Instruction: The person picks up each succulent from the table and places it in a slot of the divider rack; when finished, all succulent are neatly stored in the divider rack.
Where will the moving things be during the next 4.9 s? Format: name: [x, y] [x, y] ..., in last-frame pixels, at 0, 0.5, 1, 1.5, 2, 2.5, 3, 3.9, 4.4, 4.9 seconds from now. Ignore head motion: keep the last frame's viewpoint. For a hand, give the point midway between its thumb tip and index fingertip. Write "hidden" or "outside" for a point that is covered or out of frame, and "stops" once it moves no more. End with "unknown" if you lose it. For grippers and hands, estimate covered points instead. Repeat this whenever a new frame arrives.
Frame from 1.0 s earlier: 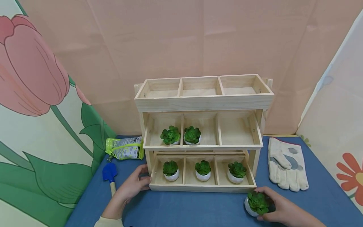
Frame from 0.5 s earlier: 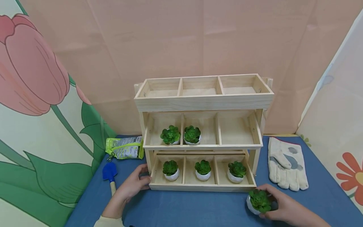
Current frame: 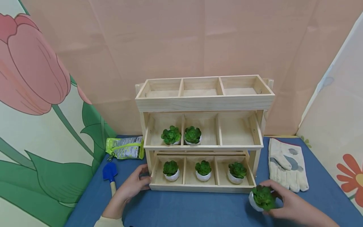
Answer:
green succulent in white pot: [262, 199] [264, 189] [262, 178] [261, 163] [254, 145] [245, 131] [237, 126] [230, 131] [231, 134] [231, 135]
right hand: [258, 198] [261, 189] [257, 178] [256, 164] [250, 147] [242, 133] [234, 127] [226, 133] [228, 134] [230, 134]

